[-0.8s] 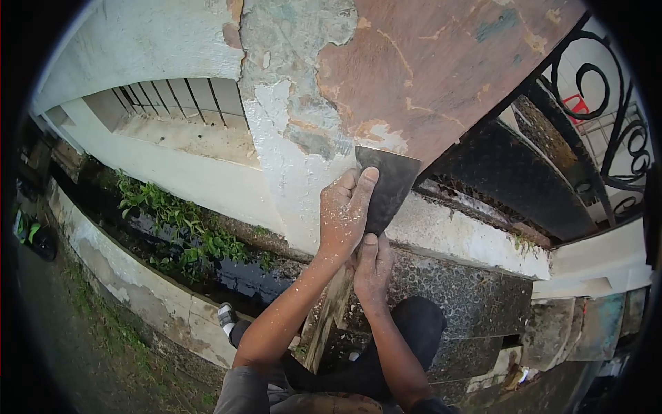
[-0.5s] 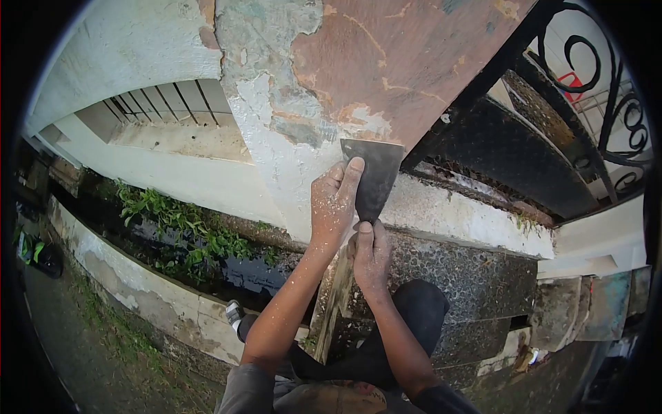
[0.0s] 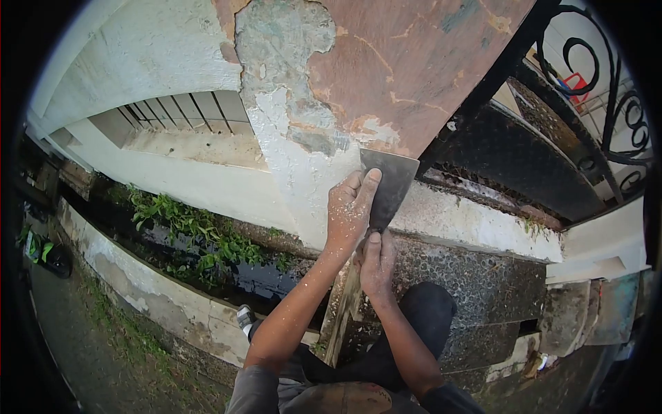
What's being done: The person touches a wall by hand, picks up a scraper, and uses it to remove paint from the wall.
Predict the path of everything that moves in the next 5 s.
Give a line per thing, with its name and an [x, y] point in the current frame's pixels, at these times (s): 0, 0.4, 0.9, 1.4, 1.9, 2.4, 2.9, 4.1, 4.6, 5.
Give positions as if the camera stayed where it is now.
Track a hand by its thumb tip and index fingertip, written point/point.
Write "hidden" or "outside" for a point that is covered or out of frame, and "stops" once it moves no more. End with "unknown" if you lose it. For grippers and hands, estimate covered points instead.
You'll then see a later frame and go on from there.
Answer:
metal paint scraper with wooden handle: [386, 193] [382, 179] [385, 185] [385, 174] [379, 190] [377, 188] [376, 185] [383, 180] [382, 169] [385, 184]
left hand: [374, 172]/[369, 198] [368, 155]/[369, 183] [372, 161]/[363, 191] [372, 160]/[375, 180] [365, 168]/[376, 184] [362, 167]/[367, 193] [361, 165]/[366, 189] [370, 163]/[367, 183] [367, 148]/[360, 178] [371, 160]/[366, 185]
right hand: [376, 232]/[363, 239] [379, 219]/[367, 226] [379, 225]/[365, 222] [382, 215]/[367, 217] [373, 230]/[360, 232] [370, 229]/[358, 234] [371, 227]/[361, 230] [375, 220]/[360, 223] [375, 213]/[362, 217] [377, 225]/[368, 235]

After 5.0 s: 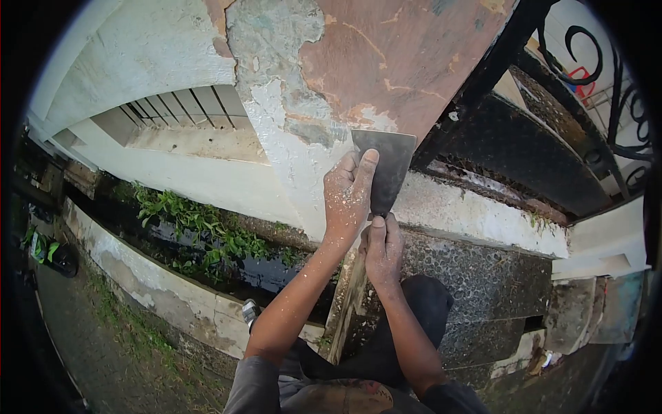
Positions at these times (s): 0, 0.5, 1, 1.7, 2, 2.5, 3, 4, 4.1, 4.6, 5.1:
metal paint scraper with wooden handle: [385, 175] [383, 179] [388, 174] [389, 166] [386, 167] [388, 167] [401, 178] [412, 167] [417, 177] [414, 174] [478, 177]
left hand: [369, 150]/[365, 176] [368, 154]/[365, 181] [373, 149]/[364, 181] [369, 149]/[372, 168] [368, 150]/[375, 158] [372, 146]/[379, 157] [386, 156]/[386, 174] [398, 150]/[399, 165] [403, 154]/[401, 178] [397, 156]/[388, 186] [417, 172]/[395, 140]
right hand: [377, 217]/[368, 227] [384, 218]/[369, 218] [380, 213]/[367, 215] [388, 223]/[375, 208] [382, 223]/[374, 202] [377, 218]/[375, 193] [391, 222]/[383, 207] [401, 217]/[398, 198] [405, 226]/[404, 206] [410, 227]/[399, 213] [464, 219]/[455, 209]

